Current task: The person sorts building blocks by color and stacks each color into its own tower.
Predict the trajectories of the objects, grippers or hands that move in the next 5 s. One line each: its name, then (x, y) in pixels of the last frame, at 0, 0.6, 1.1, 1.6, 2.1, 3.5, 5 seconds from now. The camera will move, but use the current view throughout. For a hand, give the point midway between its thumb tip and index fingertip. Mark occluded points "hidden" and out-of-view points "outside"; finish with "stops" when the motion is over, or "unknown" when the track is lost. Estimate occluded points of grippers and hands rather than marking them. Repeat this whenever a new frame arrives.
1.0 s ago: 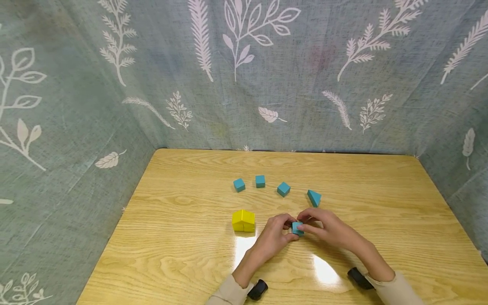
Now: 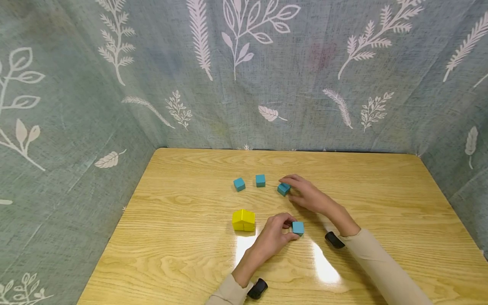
teal cube block: (284, 189) (287, 193) (295, 199) (304, 209) (310, 222) (308, 228) (309, 230)
right hand: (279, 189) (278, 194) (288, 201) (298, 213) (304, 226) (300, 222) (270, 178)

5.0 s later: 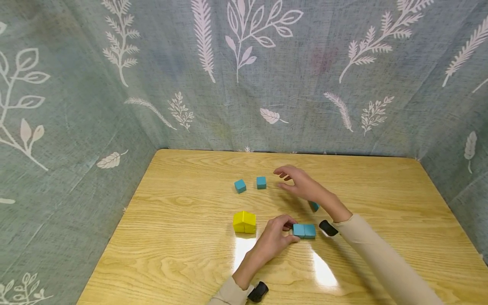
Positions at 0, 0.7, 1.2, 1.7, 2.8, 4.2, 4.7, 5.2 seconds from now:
teal cube block: (262, 182) (262, 182) (263, 183) (270, 185) (296, 197) (303, 226) stops
right hand: (271, 180) (257, 181) (257, 184) (265, 186) (291, 199) (297, 228) stops

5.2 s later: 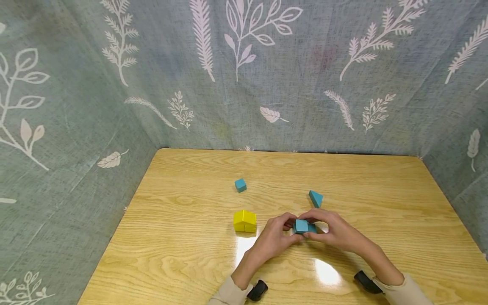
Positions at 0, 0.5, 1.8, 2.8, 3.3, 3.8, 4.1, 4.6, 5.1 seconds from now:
teal cube block: (240, 185) (240, 185) (240, 185) (240, 185) (241, 186) (245, 187) (250, 185) (262, 185) (273, 188)
right hand: (296, 228) (296, 225) (271, 183) (243, 180) (236, 185) (241, 189) (245, 187) (257, 188) (269, 190)

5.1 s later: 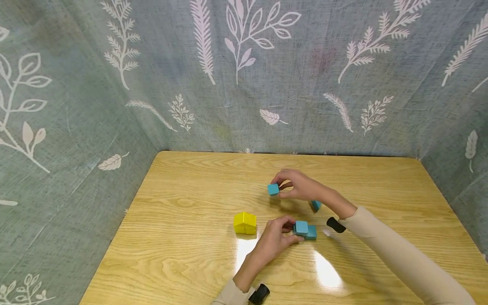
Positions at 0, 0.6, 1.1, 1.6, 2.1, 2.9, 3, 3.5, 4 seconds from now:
teal cube block: (273, 190) (290, 194) (305, 203) (314, 216) (314, 227) stops
right hand: (270, 191) (286, 196) (301, 205) (310, 218) (309, 229) (308, 230) (308, 229) (315, 205) (311, 200)

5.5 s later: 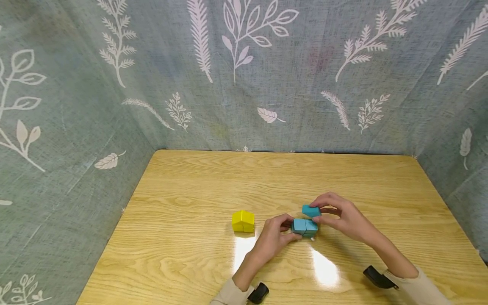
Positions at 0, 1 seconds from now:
teal triangular block: (311, 211) (306, 223)
right hand: (308, 215) (300, 228)

